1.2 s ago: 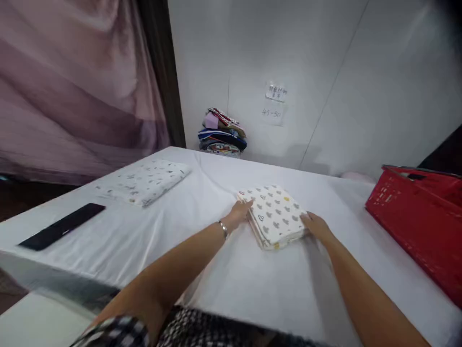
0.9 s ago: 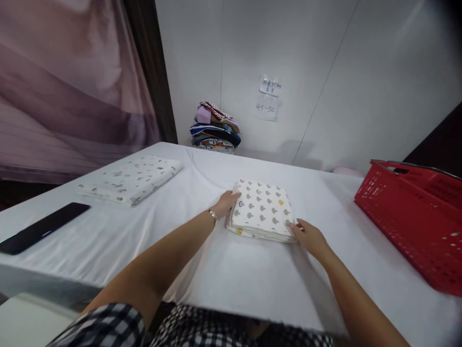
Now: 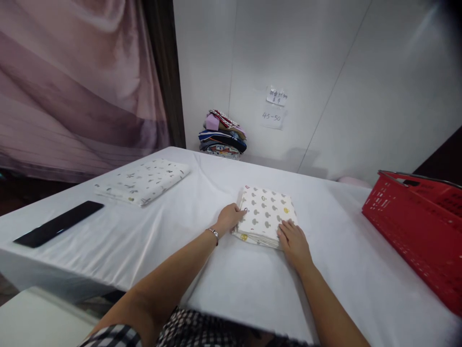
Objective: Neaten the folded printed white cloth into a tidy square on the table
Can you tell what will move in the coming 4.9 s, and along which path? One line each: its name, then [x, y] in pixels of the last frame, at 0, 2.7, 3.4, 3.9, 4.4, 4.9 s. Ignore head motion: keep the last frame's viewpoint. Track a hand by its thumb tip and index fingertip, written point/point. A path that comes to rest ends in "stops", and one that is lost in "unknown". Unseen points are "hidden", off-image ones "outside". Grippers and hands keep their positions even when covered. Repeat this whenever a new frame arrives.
left hand: [246, 211]/[238, 215] [245, 193]/[243, 198] [257, 206]/[254, 196] [254, 216]/[254, 205] [246, 223]/[248, 213] [247, 235]/[254, 228]

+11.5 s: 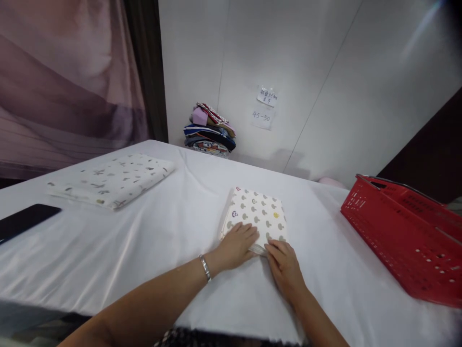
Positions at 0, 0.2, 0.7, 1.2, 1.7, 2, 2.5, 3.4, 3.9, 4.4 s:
folded white cloth with gray and yellow mushroom print: [255, 218] [254, 217] [254, 219] [254, 219] [254, 219] [254, 219] [254, 219] [264, 219] [272, 221] [273, 220]
left hand: [258, 251]/[261, 236] [255, 255]/[261, 236] [256, 260]/[261, 236] [257, 262]/[261, 234] unknown
right hand: [272, 253]/[263, 245] [265, 233]/[259, 229] [262, 207]/[266, 201] [254, 202]/[259, 196] [235, 201]/[237, 192] [254, 209]/[255, 201] [264, 219]/[266, 210] [290, 228]/[300, 216] [264, 230]/[265, 219] [263, 242]/[260, 226]

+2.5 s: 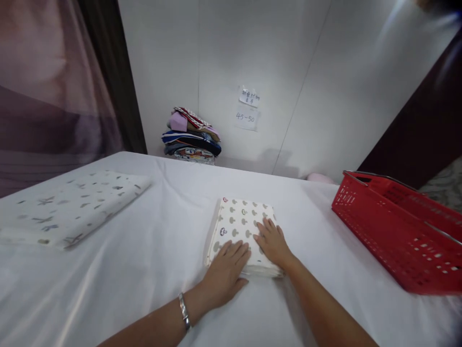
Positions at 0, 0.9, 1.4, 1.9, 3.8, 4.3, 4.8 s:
folded white cloth with gray and yellow mushroom print: [244, 233] [255, 233] [264, 235] stops
left hand: [246, 279]/[254, 255] [221, 233]/[224, 226] [222, 238]/[225, 234] [222, 237]/[226, 235] [235, 228]/[237, 233] [240, 225]/[237, 225] [240, 220]/[238, 223]
right hand: [256, 232]/[257, 221] [284, 238]/[293, 222] [256, 246]/[257, 232] [257, 260]/[252, 242] [259, 239]/[256, 229] [259, 239]/[256, 229] [254, 232]/[253, 231]

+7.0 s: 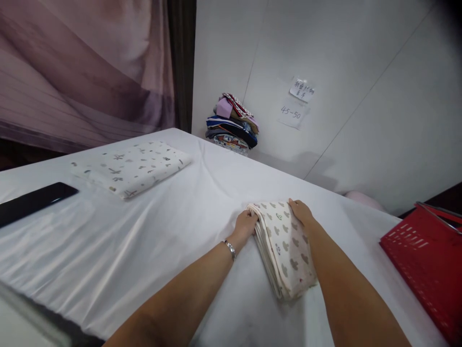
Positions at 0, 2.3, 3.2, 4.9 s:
left hand: [258, 216]/[258, 219] [271, 251]/[258, 225] [269, 263]/[262, 237] [251, 213]/[253, 215]
right hand: [290, 200]/[292, 204] [307, 232]/[313, 233] [306, 233]/[313, 237] [267, 229]/[267, 221]

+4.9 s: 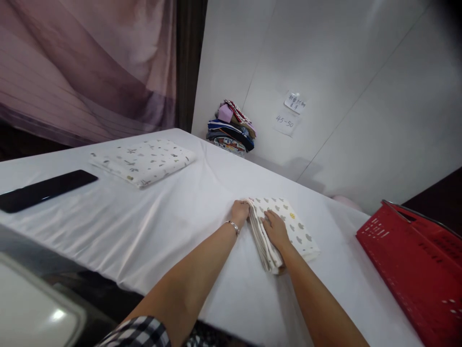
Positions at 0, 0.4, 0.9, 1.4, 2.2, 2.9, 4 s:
left hand: [249, 205]/[251, 208] [246, 204]/[243, 202] [246, 206]/[244, 203] [243, 206]/[244, 204] [242, 204]/[249, 200] [236, 198]/[240, 194] [243, 207]/[245, 210]
right hand: [263, 218]/[263, 213] [262, 219]/[262, 213] [258, 220]/[257, 212] [254, 230]/[254, 215] [265, 264]/[264, 241] [260, 262]/[254, 243] [261, 264]/[256, 242]

